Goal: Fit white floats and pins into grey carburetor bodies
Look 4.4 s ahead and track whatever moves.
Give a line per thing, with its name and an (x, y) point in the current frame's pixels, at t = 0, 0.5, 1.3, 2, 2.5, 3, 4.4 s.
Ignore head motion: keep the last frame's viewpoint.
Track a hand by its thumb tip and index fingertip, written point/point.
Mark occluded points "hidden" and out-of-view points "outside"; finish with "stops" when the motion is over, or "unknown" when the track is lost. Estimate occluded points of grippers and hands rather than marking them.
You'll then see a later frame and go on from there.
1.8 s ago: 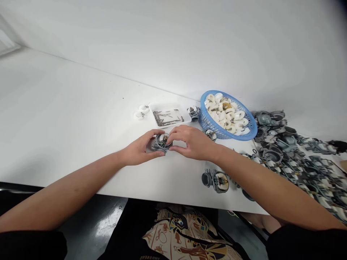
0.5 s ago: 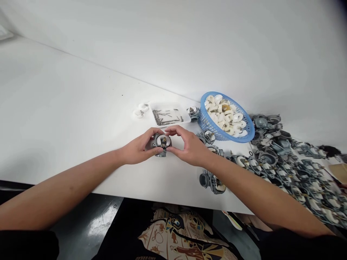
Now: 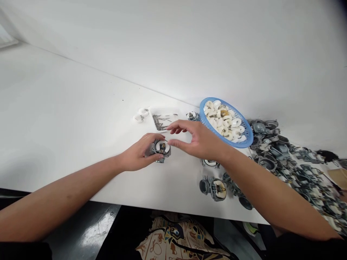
grey carburetor body with white float: (161, 149) (162, 150) (161, 149) (161, 147) (162, 158) (162, 160) (162, 166)
thin metal pin: hidden hidden hidden (181, 198) (164, 193) (161, 197) (171, 169)
left hand: (162, 156)/(165, 140) (162, 157)/(165, 141) (162, 155)/(164, 141) (163, 153)/(164, 140) (162, 166)/(164, 149) (163, 168)/(164, 150) (163, 171)/(165, 153)
right hand: (169, 139)/(166, 131) (172, 121)/(171, 120) (174, 119)/(180, 125) (181, 201)/(176, 203) (167, 192)/(163, 195) (162, 197)/(162, 195) (170, 173)/(172, 164)

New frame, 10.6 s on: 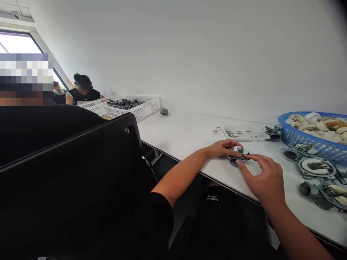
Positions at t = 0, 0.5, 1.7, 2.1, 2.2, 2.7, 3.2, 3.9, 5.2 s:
thin metal pin: (244, 157) (243, 156) (247, 158) (246, 158) (246, 158) (244, 161) (241, 162) (238, 164) hidden
right hand: (239, 160)/(244, 157) (240, 160)/(243, 157) (239, 164)/(249, 159) (240, 164)/(244, 159) (241, 164)/(244, 159) (240, 164)/(248, 158) (236, 164)/(246, 158) (238, 165)/(241, 166) unknown

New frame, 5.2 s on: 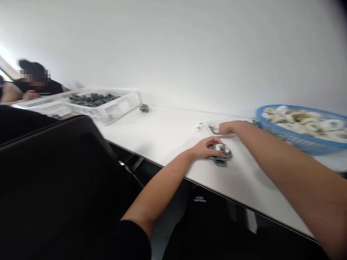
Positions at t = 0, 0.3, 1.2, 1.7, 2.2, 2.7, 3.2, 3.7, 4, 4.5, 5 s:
thin metal pin: hidden hidden (231, 135) (226, 161) (231, 158) stops

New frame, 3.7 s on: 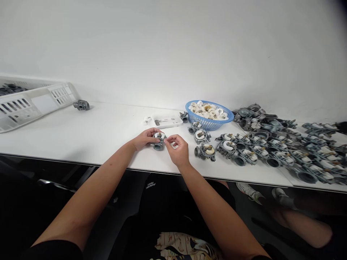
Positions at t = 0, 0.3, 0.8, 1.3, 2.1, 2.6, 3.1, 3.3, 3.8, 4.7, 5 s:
right hand: (165, 140)/(167, 141) (165, 140)/(167, 141) (165, 140)/(167, 141) (165, 140)/(167, 140) (166, 140)/(168, 139) (165, 140)/(167, 140) (165, 140)/(168, 140) (164, 140)/(167, 140) (164, 142)/(165, 141) (160, 145)/(168, 134) (156, 149)/(167, 133)

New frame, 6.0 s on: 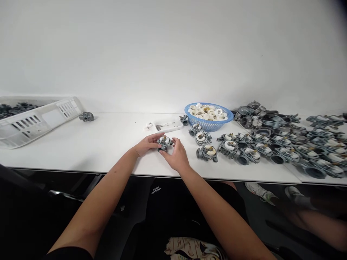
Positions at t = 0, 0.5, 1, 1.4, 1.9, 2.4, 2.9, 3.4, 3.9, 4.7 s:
grey carburetor body with white float: (165, 143) (173, 142) (173, 140) (175, 138) (180, 137) stops
bare grey carburetor body: (86, 117) (86, 117) (86, 117) (86, 117) (86, 117) (86, 117) (86, 117) (86, 117) (87, 116) (92, 125)
white plastic float: (147, 128) (147, 128) (147, 128) (147, 128) (147, 128) (147, 128) (143, 127) (138, 134) (139, 134) (138, 130)
left hand: (161, 146)/(165, 134) (166, 149)/(166, 134) (172, 145)/(167, 141) (176, 143)/(170, 135) (122, 147)/(117, 141) (97, 133)/(86, 131) (95, 122)/(83, 117) (95, 121)/(89, 116) (97, 117)/(89, 111) (97, 126)/(95, 122)
right hand: (161, 150)/(171, 139) (167, 147)/(182, 137) (168, 150)/(178, 137) (167, 149)/(178, 137) (146, 166)/(147, 150) (133, 141)/(144, 130) (136, 137)/(143, 129) (134, 141)/(139, 137) (135, 142)/(140, 136) (134, 137)/(139, 131)

